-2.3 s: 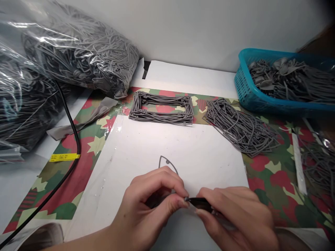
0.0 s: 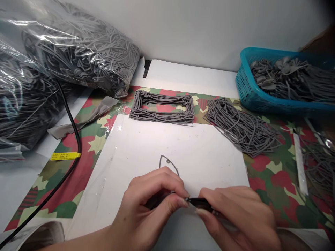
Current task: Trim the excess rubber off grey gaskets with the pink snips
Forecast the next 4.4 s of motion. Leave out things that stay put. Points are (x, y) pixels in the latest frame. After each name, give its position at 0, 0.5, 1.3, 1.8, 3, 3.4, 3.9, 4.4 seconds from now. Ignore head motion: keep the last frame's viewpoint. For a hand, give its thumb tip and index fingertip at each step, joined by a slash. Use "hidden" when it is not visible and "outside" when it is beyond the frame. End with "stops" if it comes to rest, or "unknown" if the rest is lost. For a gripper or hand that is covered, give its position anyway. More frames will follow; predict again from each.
pink thread snips: (211, 208) (211, 208) (215, 179) stops
grey rubber gasket: (170, 181) (169, 181) (169, 181) (171, 183) (171, 184) (170, 184) (205, 210) (179, 171)
left hand: (185, 191)/(189, 206) (183, 190)/(190, 206) (186, 189)/(187, 200) (187, 193)/(192, 206) (183, 199)/(194, 208) (183, 194)/(193, 200) (197, 193)/(191, 208) (170, 121)/(159, 142)
right hand: (204, 206)/(202, 210) (202, 205)/(200, 210) (202, 174)/(204, 161) (205, 199)/(202, 210) (211, 195)/(206, 209) (209, 193)/(200, 192) (230, 209)/(229, 214) (235, 129)/(231, 149)

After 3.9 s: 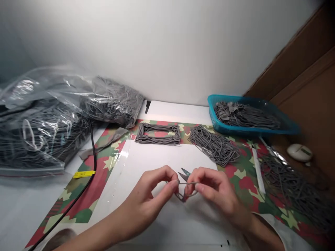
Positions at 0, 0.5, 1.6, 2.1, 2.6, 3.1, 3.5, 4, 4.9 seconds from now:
grey rubber gasket: (182, 191) (167, 167) (163, 146) (161, 139) (159, 142) (156, 123) (161, 128) (159, 131) hidden
left hand: (177, 181)/(175, 194) (162, 142)/(157, 154) (158, 138)/(157, 140) (146, 117)/(153, 128) (159, 132)/(158, 136) (143, 98)/(146, 110) (147, 121)/(144, 126) (143, 128)/(139, 124) (161, 146)/(158, 142)
right hand: (194, 187)/(196, 193) (188, 144)/(193, 155) (175, 128)/(174, 128) (164, 136)/(164, 135) (160, 125)/(166, 135) (170, 128)/(172, 129) (174, 119)/(173, 120) (167, 131)/(168, 127) (201, 132)/(202, 130)

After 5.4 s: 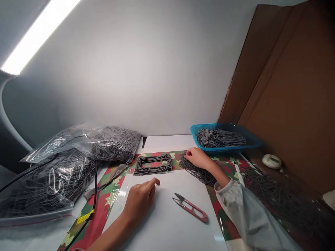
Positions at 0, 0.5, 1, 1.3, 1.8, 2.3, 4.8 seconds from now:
pink thread snips: (191, 208) (191, 208) (191, 208) (191, 208) (191, 208) (194, 207) (205, 199)
grey rubber gasket: hidden (204, 146) (183, 174) (174, 188) (156, 214) stops
left hand: (156, 185)/(155, 185) (157, 185)/(155, 182) (158, 179)/(157, 176) (154, 173)/(152, 171) (147, 173)/(148, 171) (146, 176)/(150, 173) unknown
right hand: (183, 155)/(184, 152) (205, 123)/(204, 129) (182, 148)/(184, 153) (158, 185)/(160, 192) (181, 184)/(182, 182) (183, 202)/(189, 196) unknown

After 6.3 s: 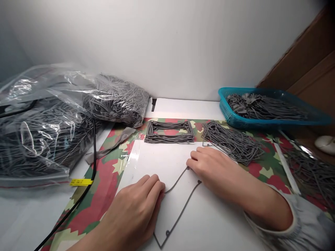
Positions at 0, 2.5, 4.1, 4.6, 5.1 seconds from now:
grey rubber gasket: (176, 199) (184, 178) (178, 185) stops
left hand: (157, 191)/(162, 198) (148, 201)/(158, 214) (149, 179)/(155, 180) (148, 174)/(147, 186) (152, 178)/(157, 178)

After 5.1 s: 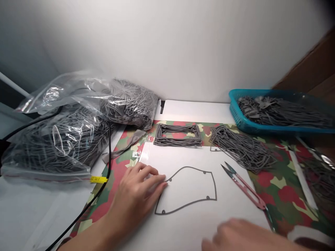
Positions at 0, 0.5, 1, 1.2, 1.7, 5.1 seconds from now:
grey rubber gasket: (186, 189) (189, 192) (178, 131) (175, 127) (176, 134) hidden
left hand: (161, 180)/(166, 179) (162, 176)/(166, 182) (161, 129)/(157, 123) (159, 126)/(153, 120) (157, 123)/(153, 115) (222, 165)/(230, 157)

